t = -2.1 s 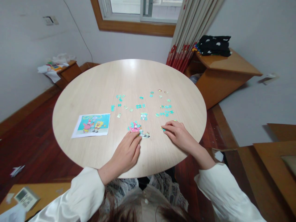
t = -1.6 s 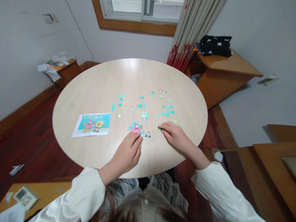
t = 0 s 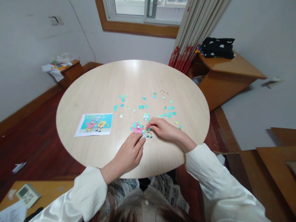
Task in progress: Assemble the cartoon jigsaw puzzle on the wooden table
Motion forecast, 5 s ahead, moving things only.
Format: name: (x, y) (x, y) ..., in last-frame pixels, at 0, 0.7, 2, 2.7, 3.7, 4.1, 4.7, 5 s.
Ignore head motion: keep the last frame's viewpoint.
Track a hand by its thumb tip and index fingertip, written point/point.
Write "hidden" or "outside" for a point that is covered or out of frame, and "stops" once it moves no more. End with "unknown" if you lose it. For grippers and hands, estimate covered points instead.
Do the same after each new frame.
small teal puzzle piece with dark markings: (148, 129) (146, 121) (143, 113) hidden (144, 113) (141, 113) (141, 114) (152, 105)
left hand: (142, 146)/(148, 140) (142, 139)/(145, 131) (142, 129)/(143, 126) unknown
right hand: (150, 126)/(146, 131) (147, 119)/(143, 122) (143, 112)/(142, 111) (173, 59)/(168, 63) (145, 111)/(141, 113) (145, 112)/(140, 115) (144, 112)/(140, 115) (153, 103)/(150, 103)

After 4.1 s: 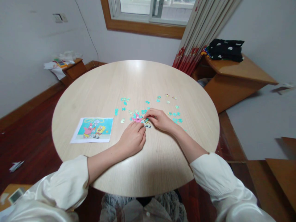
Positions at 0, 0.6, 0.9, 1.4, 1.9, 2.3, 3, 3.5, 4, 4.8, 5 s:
small teal puzzle piece with dark markings: (145, 120) (144, 120) (156, 111) stops
left hand: (145, 133)/(147, 133) (144, 133)/(145, 132) (145, 132)/(147, 126) (146, 133)/(146, 126) (147, 134)/(148, 129) (144, 130)/(145, 125) (142, 126)/(143, 124) (120, 114)/(122, 112) (127, 118)/(131, 110) (128, 109)/(129, 103) (128, 108)/(130, 103)
right hand: (148, 117)/(143, 121) (147, 118)/(143, 121) (158, 107)/(154, 108) (161, 107)/(158, 107) (161, 107)/(157, 108) (161, 108)/(156, 108) (163, 105)/(158, 105) (148, 114)/(142, 113) (129, 136)/(130, 121) (127, 139)/(130, 122) (136, 138)/(136, 120)

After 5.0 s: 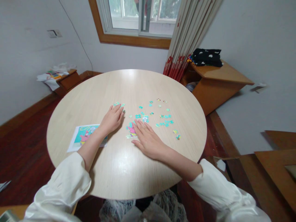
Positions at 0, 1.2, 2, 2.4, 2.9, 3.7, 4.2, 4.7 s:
teal and yellow puzzle piece: (178, 137) hidden hidden hidden hidden (160, 119) stops
left hand: (123, 114)/(125, 109) (146, 140)/(145, 127) (141, 131)/(139, 125) (141, 132)/(140, 129) (140, 129)/(139, 129) (138, 127)/(138, 129) (136, 125)/(136, 129) (132, 123)/(133, 127)
right hand: (132, 141)/(131, 124) (151, 125)/(153, 115) (148, 129)/(145, 119) (145, 131)/(142, 122) (154, 109)/(151, 110) (160, 120)/(158, 120) (160, 120)/(163, 120) (159, 118)/(161, 119)

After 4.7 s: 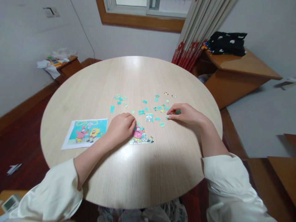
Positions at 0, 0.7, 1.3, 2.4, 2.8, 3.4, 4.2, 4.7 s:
Squidward face puzzle section: (149, 118) (147, 122) stops
left hand: (134, 120)/(134, 125) (136, 127)/(136, 124) (136, 127)/(136, 124) (136, 125)/(137, 125) (134, 123)/(137, 125) (132, 125)/(139, 125) (131, 125)/(136, 125) (130, 124)/(136, 124)
right hand: (166, 116)/(167, 116) (149, 125)/(148, 122) (147, 127)/(145, 124) (149, 126)/(147, 124) (151, 120)/(149, 120) (170, 106)/(163, 106) (173, 104)/(166, 104) (177, 102)/(171, 101)

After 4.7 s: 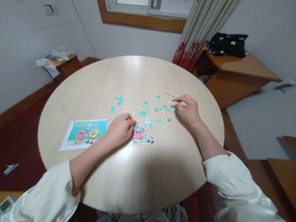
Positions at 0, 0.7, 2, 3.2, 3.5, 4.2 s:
left hand: (130, 124)/(137, 125) (129, 123)/(134, 124) (106, 104)/(111, 102) (109, 107)/(115, 104) (109, 108)/(115, 105) (112, 109)/(117, 107)

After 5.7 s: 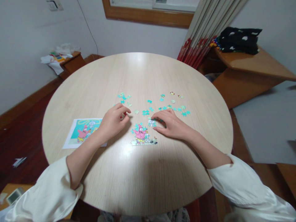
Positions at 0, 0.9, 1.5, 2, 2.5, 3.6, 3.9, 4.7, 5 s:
Squidward face puzzle section: (152, 123) (148, 122) (146, 123) stops
left hand: (126, 115)/(130, 115) (126, 115)/(131, 115) (127, 116)/(131, 115) (127, 115)/(131, 115) (127, 116)/(131, 115) (134, 123)/(141, 125) (134, 127)/(145, 128) (135, 128)/(144, 129) (134, 125)/(144, 125)
right hand: (154, 127)/(151, 122) (149, 127)/(146, 118) (147, 128)/(145, 119) (148, 128)/(145, 120) (148, 129)/(144, 121) (148, 129)/(145, 126) (148, 129)/(145, 127) (148, 129)/(145, 127) (148, 130)/(144, 122)

